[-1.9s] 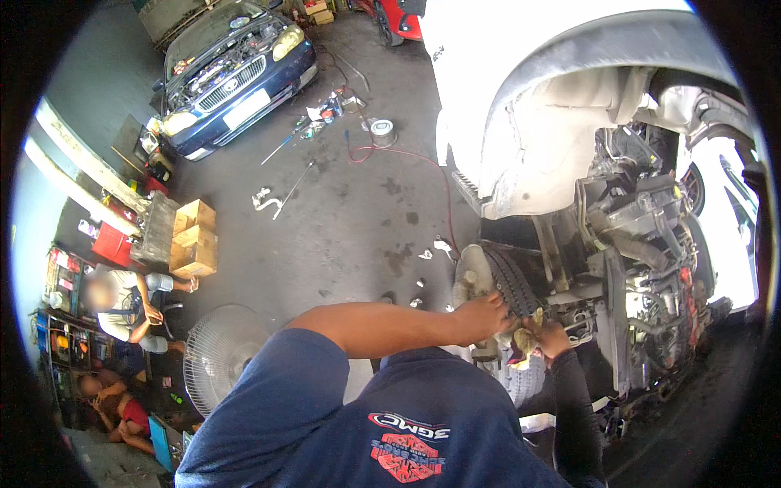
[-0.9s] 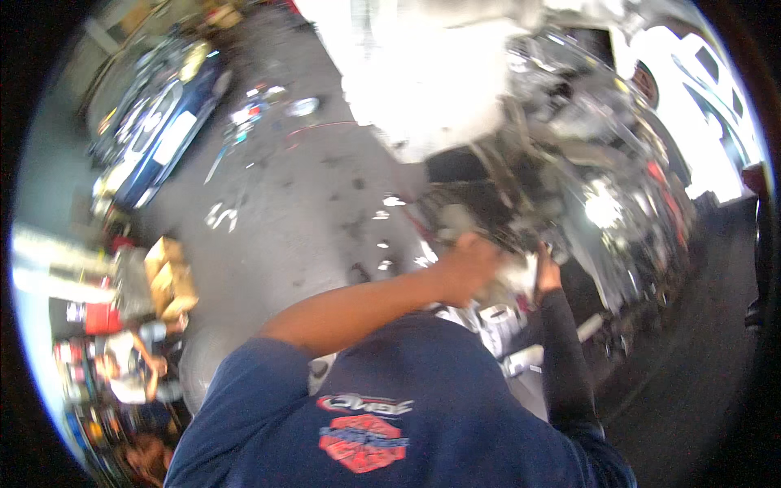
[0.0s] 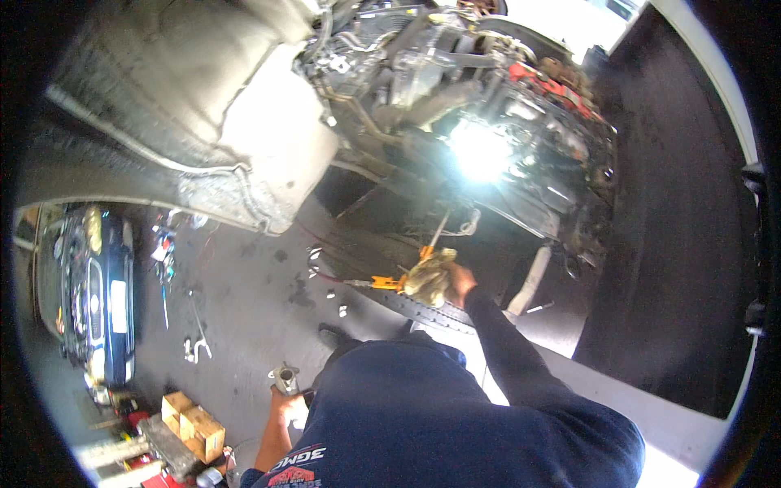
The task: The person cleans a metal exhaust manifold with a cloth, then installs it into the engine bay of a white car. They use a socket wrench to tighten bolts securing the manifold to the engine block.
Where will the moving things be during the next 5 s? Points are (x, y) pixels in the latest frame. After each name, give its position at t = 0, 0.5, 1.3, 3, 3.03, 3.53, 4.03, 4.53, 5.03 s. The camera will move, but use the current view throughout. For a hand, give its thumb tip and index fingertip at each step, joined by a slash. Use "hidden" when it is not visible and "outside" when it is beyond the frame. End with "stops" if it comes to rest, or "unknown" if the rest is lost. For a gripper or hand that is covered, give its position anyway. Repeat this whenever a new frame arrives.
cast metal flanged pipe: (284, 381) (299, 398) (335, 429) (507, 471) (504, 475) outside outside outside outside
dirty yellowish rag: (430, 278) (419, 264) (311, 296) outside outside outside (315, 461) outside outside
silver sealant tube: hidden hidden hidden outside outside outside (303, 456) (294, 413) (300, 473)
left hand: (303, 395)/(279, 383) (329, 391)/(299, 391) (361, 409)/(363, 414) (504, 431)/(508, 436) (503, 434)/(506, 440) outside outside/(328, 485) outside/(289, 487) outside
right hand: (443, 260)/(431, 264) (414, 238)/(405, 249) (280, 286)/(293, 292) outside outside outside (297, 457)/(290, 449) (289, 414)/(275, 406) (279, 471)/(282, 469)

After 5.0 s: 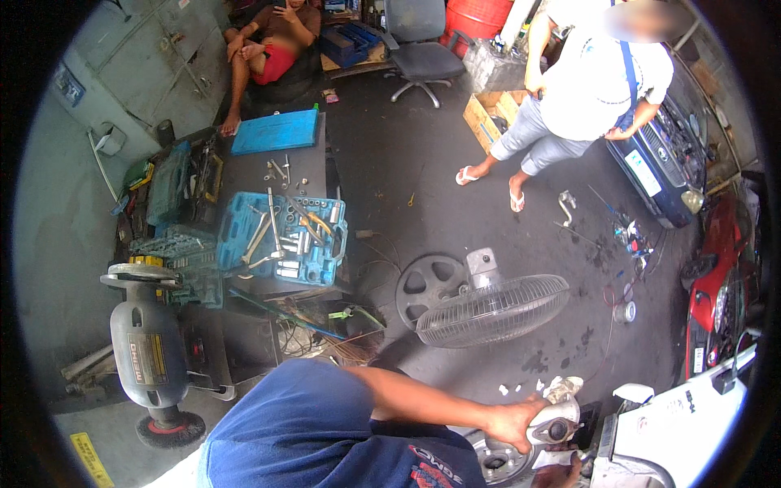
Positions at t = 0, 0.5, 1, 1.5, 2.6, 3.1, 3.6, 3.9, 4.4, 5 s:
cast metal flanged pipe: (552, 426) (555, 465) outside outside outside outside stops
dirty yellowish rag: (561, 389) (575, 429) outside outside outside outside outside outside outside hidden
silver sealant tube: (555, 459) (541, 487) outside outside outside outside outside outside outside outside
left hand: (521, 451)/(552, 411) (507, 475)/(551, 452) outside outside outside outside outside outside outside outside
right hand: (575, 455)/(570, 450) (541, 486)/(549, 474) outside outside outside outside outside outside outside outside

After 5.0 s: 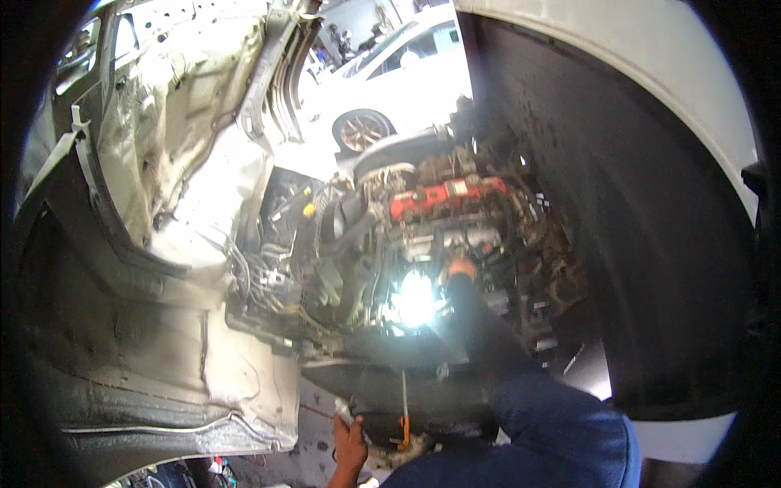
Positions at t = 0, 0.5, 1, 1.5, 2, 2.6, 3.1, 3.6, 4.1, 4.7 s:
dirty yellowish rag: hidden hidden hidden hidden hidden (425, 395) (418, 442) (417, 452) (409, 462) outside
silver sealant tube: (345, 415) (350, 406) (355, 405) (349, 414) (365, 401) (407, 381) (411, 407) (401, 419) (392, 427) (364, 465)
small white tube cap: (339, 403) (346, 395) (352, 393) (345, 403) (361, 391) (383, 396) (410, 401) (426, 430) (417, 443) (436, 418)
left hand: (360, 421)/(350, 411) (361, 417)/(356, 406) (368, 414)/(364, 404) (363, 427)/(362, 418) (378, 411)/(369, 399) (410, 395)/(398, 372) (414, 415)/(401, 397) (405, 423)/(398, 418) (399, 430)/(391, 433) (381, 462)/(361, 462)
right hand: (446, 256)/(459, 258) (449, 262)/(456, 259) (459, 273)/(468, 278) (453, 260)/(461, 260) (448, 272)/(452, 265) (422, 378)/(425, 367) (421, 405)/(418, 393) (430, 430)/(407, 411) (420, 441)/(394, 417) (431, 412)/(420, 408)

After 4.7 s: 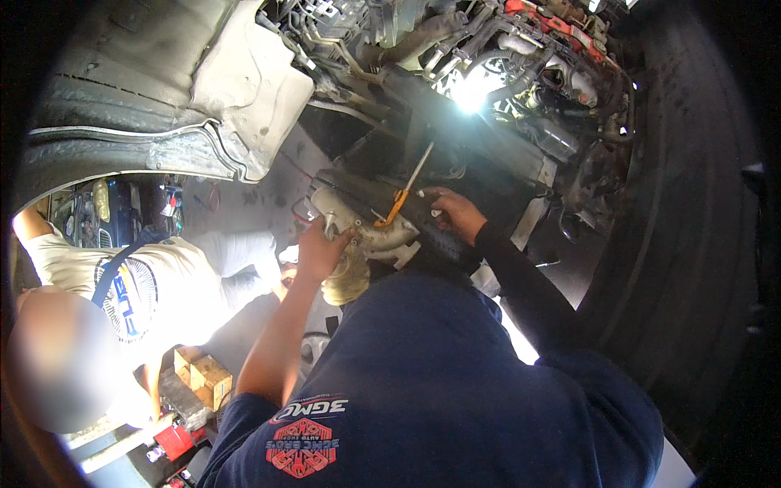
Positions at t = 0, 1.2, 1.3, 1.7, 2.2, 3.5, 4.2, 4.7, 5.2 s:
dirty yellowish rag: (347, 278) (357, 266) stops
silver sealant tube: (330, 228) (314, 238) stops
small white tube cap: (436, 212) (416, 242) (414, 243) (411, 247) (407, 251) hidden hidden hidden hidden
left hand: (352, 231)/(327, 223) (343, 235)/(320, 236) (341, 236)/(320, 236) (346, 235)/(319, 239) (346, 236)/(318, 238) (346, 235)/(325, 234) stops
right hand: (436, 203)/(424, 191) (413, 235)/(397, 222) (412, 233)/(397, 220) (406, 238)/(394, 222) (405, 243)/(394, 225) (418, 232)/(405, 220) (415, 234)/(399, 220) (422, 238)/(409, 224) (416, 236)/(402, 222)

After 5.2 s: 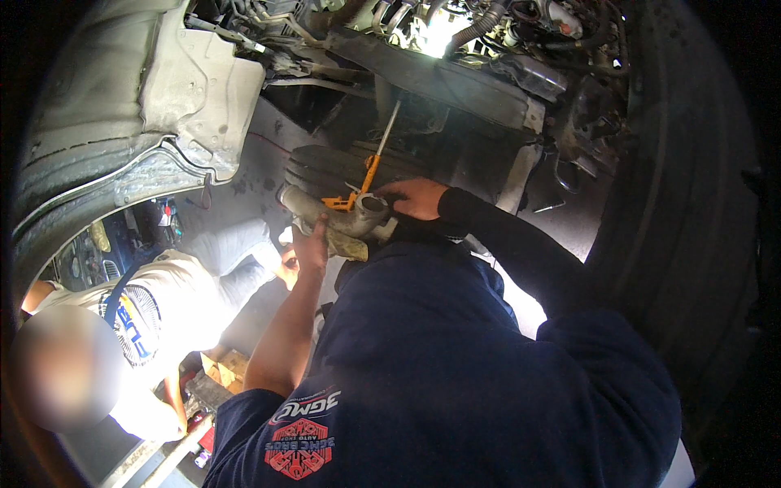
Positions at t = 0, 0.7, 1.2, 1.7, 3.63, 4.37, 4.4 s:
right hand: (395, 206)/(380, 192) (404, 227)/(385, 206) (380, 229)/(363, 206) (402, 234)/(381, 214) (402, 234)/(387, 217) (382, 242)/(361, 221) (383, 241)/(362, 221)

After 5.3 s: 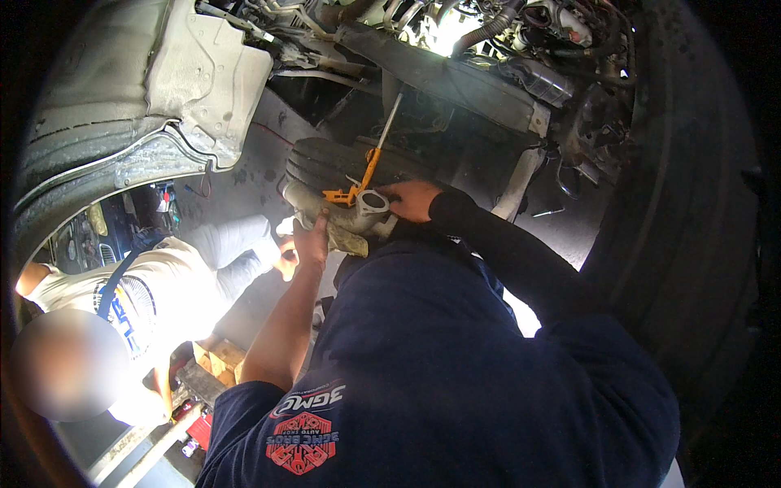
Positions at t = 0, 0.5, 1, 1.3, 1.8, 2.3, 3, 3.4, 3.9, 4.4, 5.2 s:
cast metal flanged pipe: (340, 213) (341, 213) (336, 214) (339, 213) (368, 219) (368, 219) (368, 219) (368, 219) (346, 216) (348, 214) (331, 211)
dirty yellowish rag: (349, 242) (349, 242) (348, 243) (348, 241) (351, 239) (361, 228) hidden hidden (282, 164) (294, 155) hidden
silver sealant tube: (293, 223) (294, 222) (292, 223) (293, 223) (295, 225) (340, 214) (353, 206) (351, 195) (337, 168) (343, 173) (338, 179)
small white tube cap: hidden hidden hidden hidden (399, 172) (345, 200) (355, 183) (364, 183) hidden hidden hidden
left hand: (324, 212)/(302, 215) (324, 211)/(307, 212) (323, 211)/(304, 215) (326, 211)/(297, 218) (326, 212)/(311, 220) (347, 222)/(336, 201) (356, 219)/(348, 192) (350, 208)/(337, 187) (326, 182)/(327, 163) (340, 182)/(339, 158) (329, 169)/(329, 155)
right hand: (392, 206)/(380, 190) (394, 208)/(392, 195) (393, 211)/(383, 200) (401, 201)/(395, 193) (395, 185)/(394, 162) (353, 204)/(332, 173) (360, 186)/(365, 171) (363, 175)/(368, 175) (375, 207)/(387, 188) (379, 208)/(398, 194) (350, 205)/(373, 190)

